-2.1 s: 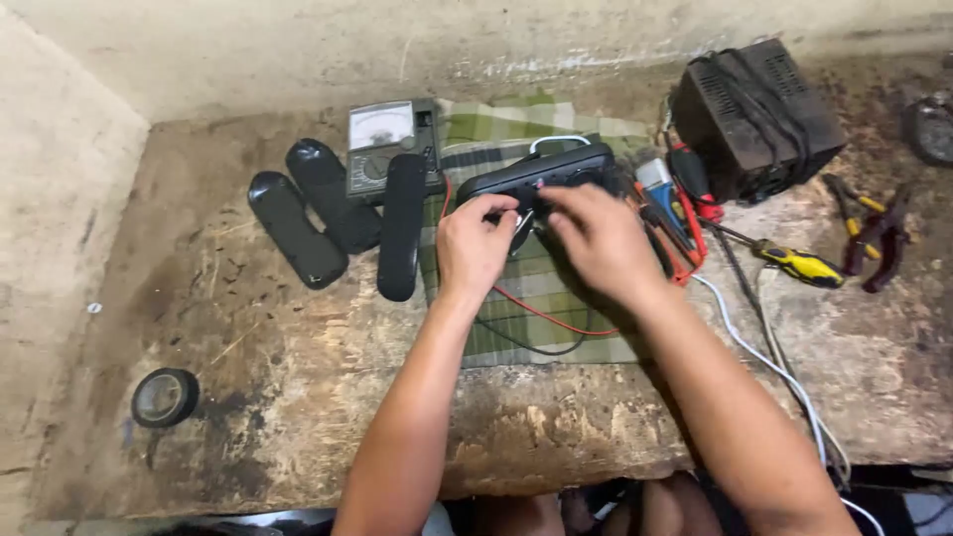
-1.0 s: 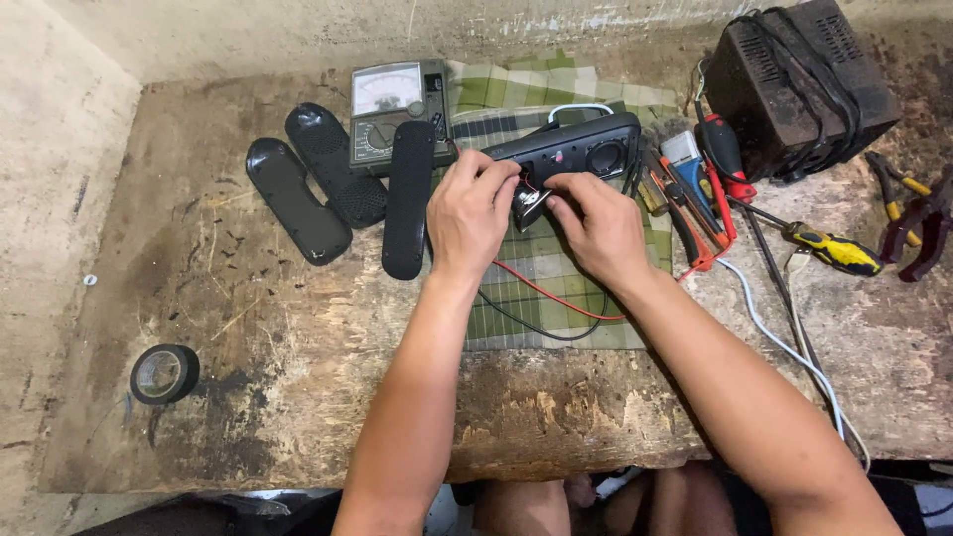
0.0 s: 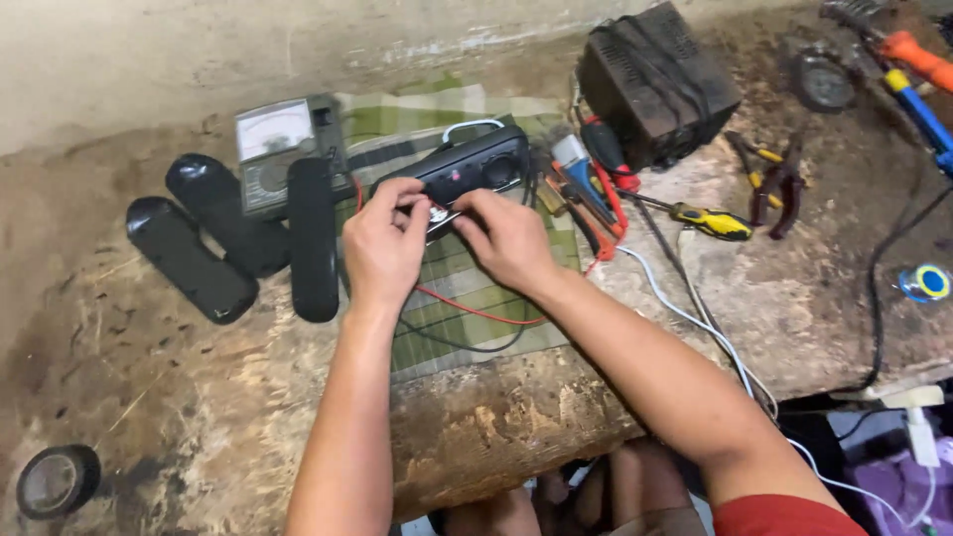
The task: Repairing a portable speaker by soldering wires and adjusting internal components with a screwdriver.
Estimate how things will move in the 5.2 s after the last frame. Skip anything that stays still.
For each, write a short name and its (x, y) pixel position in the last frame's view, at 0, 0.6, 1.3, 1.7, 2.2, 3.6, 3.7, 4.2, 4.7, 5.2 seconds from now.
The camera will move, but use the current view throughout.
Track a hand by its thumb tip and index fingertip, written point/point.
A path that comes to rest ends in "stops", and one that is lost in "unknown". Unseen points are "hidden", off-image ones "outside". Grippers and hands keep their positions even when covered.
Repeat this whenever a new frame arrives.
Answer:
orange-handled soldering iron: (902, 49) (902, 49) hidden hidden hidden hidden hidden hidden (744, 75) (553, 147)
left hand: (419, 204)/(420, 188) (422, 209)/(433, 196) (418, 214)/(425, 199) (413, 213)/(426, 196) (410, 221)/(431, 200) (407, 224)/(427, 210) stops

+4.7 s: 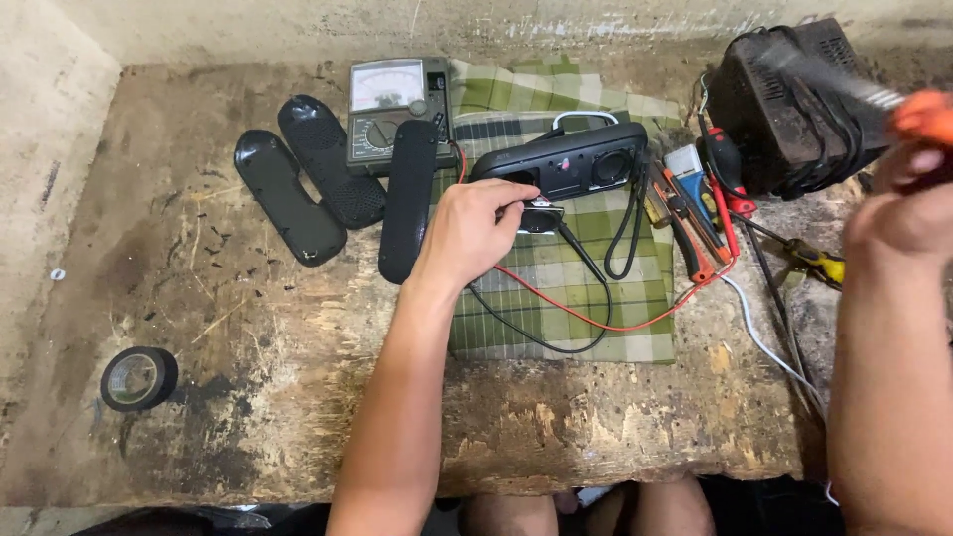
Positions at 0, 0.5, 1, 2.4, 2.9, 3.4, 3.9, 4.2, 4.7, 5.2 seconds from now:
orange-handled soldering iron: (911, 112) (697, 153) (683, 156) (671, 159) (672, 160) (687, 159) (692, 161) (693, 160) (693, 160) (952, 101)
right hand: (949, 127)/(950, 111) (759, 107)/(749, 113) (731, 112)/(720, 123) (717, 111)/(702, 134) (719, 110)/(705, 133) (739, 112)/(728, 123) (748, 114)/(734, 125) (749, 113)/(735, 129) (752, 110)/(729, 131) outside

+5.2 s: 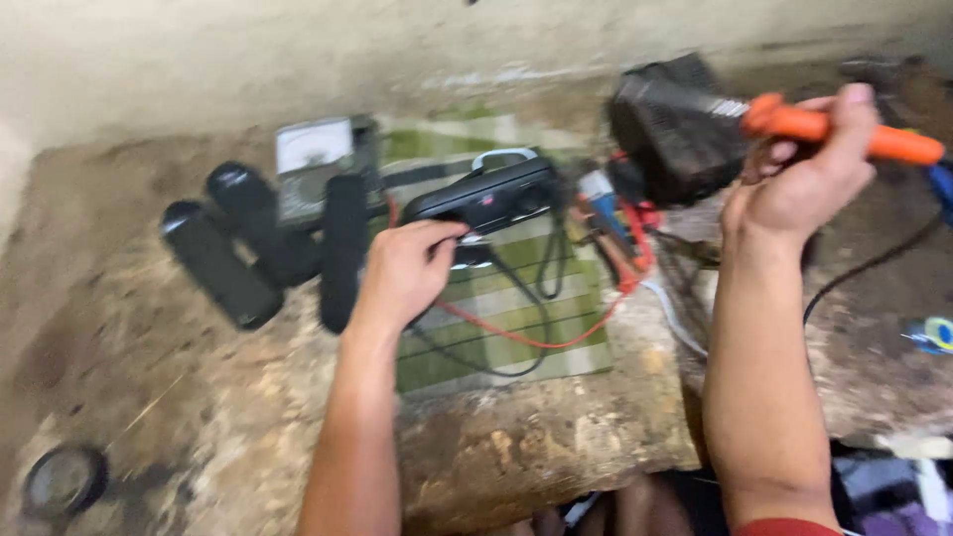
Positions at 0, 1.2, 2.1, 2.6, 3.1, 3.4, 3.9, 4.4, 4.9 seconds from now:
black multimeter probe: (509, 275) (509, 275) (505, 262) (505, 275) (522, 267) (528, 258) (532, 265) stops
left hand: (448, 241)/(466, 231) (451, 241)/(467, 231) (457, 256)/(459, 239) (460, 261)/(457, 249) (458, 250)/(457, 239) (454, 253)/(454, 237) (454, 252)/(457, 238) (461, 250)/(464, 238) (463, 248)/(466, 236)

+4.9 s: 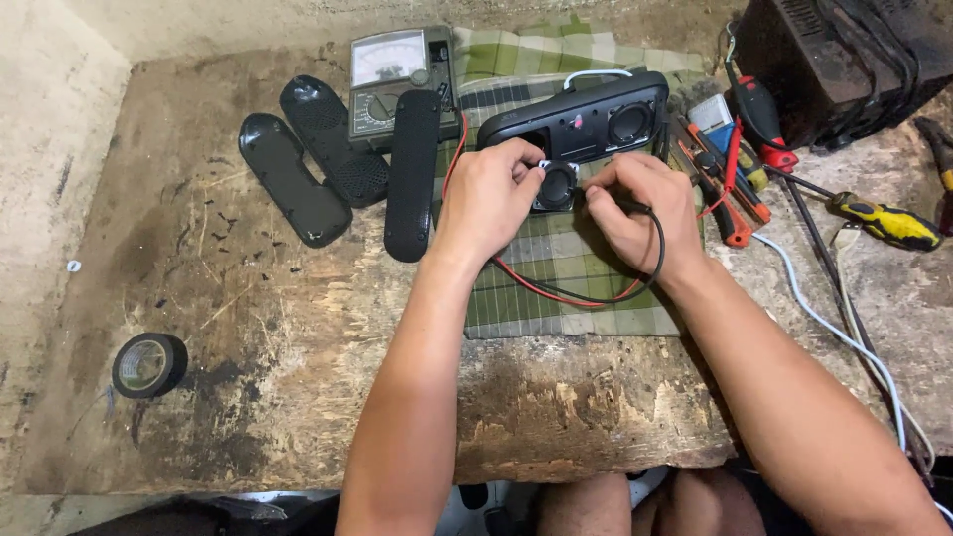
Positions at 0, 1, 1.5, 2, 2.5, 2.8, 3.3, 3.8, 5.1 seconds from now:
black multimeter probe: (622, 199) (622, 201) (606, 210) (602, 212) (598, 212) (601, 212) (605, 211) (614, 203) (637, 188)
right hand: (590, 186)/(589, 189) (588, 188)/(584, 194) (573, 197)/(568, 200) (566, 201)/(561, 196) (564, 202)/(557, 197) (566, 201)/(561, 201) (573, 201)/(573, 208) (585, 195)/(584, 205) (612, 168)/(601, 173)

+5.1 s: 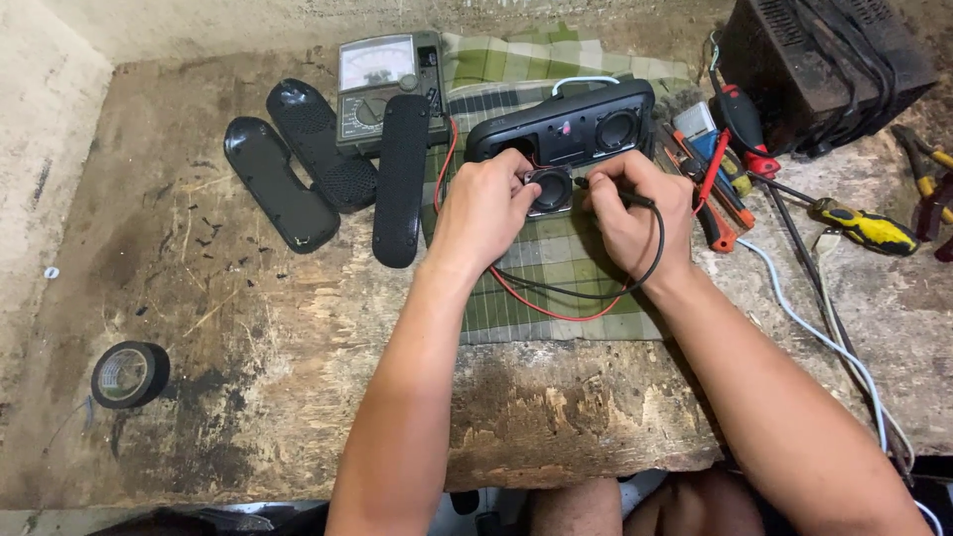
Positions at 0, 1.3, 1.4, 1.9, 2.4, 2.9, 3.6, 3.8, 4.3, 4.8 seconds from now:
black multimeter probe: (625, 195) (633, 194) (633, 194) (628, 193) (634, 173) (648, 169) (625, 169) stops
right hand: (600, 175)/(590, 180) (607, 176)/(595, 186) (607, 177)/(594, 186) (601, 179)/(593, 188) (615, 157)/(610, 136) (626, 154)/(626, 136) (603, 160)/(598, 136) (601, 161)/(596, 135) (601, 161)/(592, 137) (598, 163)/(588, 140)

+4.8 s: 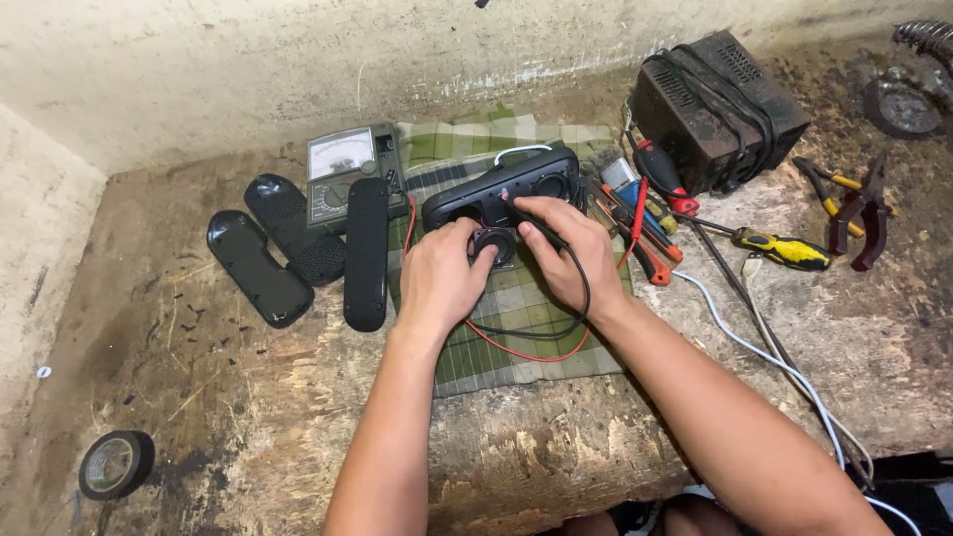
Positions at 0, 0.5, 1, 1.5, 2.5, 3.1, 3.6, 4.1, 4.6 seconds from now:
small square speaker driver: (494, 247) (494, 247) (495, 247) (497, 249) (484, 254) (484, 254) (484, 254) (485, 253) (455, 236)
black multimeter probe: (545, 231) (540, 233) (541, 230) (542, 231) (519, 250) (521, 252) hidden hidden hidden
left hand: (490, 255)/(478, 242) (490, 253)/(477, 241) (491, 253)/(478, 239) (487, 239)/(476, 239) (449, 212)/(445, 188) (451, 214)/(445, 188) (432, 214)/(402, 170) (434, 212)/(428, 190) (430, 211)/(429, 190)
right hand: (524, 224)/(513, 206) (520, 227)/(503, 208) (519, 223)/(505, 202) (521, 225)/(509, 205) (499, 240)/(478, 214) (502, 241)/(478, 220) (622, 214)/(596, 144) (509, 256)/(516, 244) (493, 237)/(490, 233)

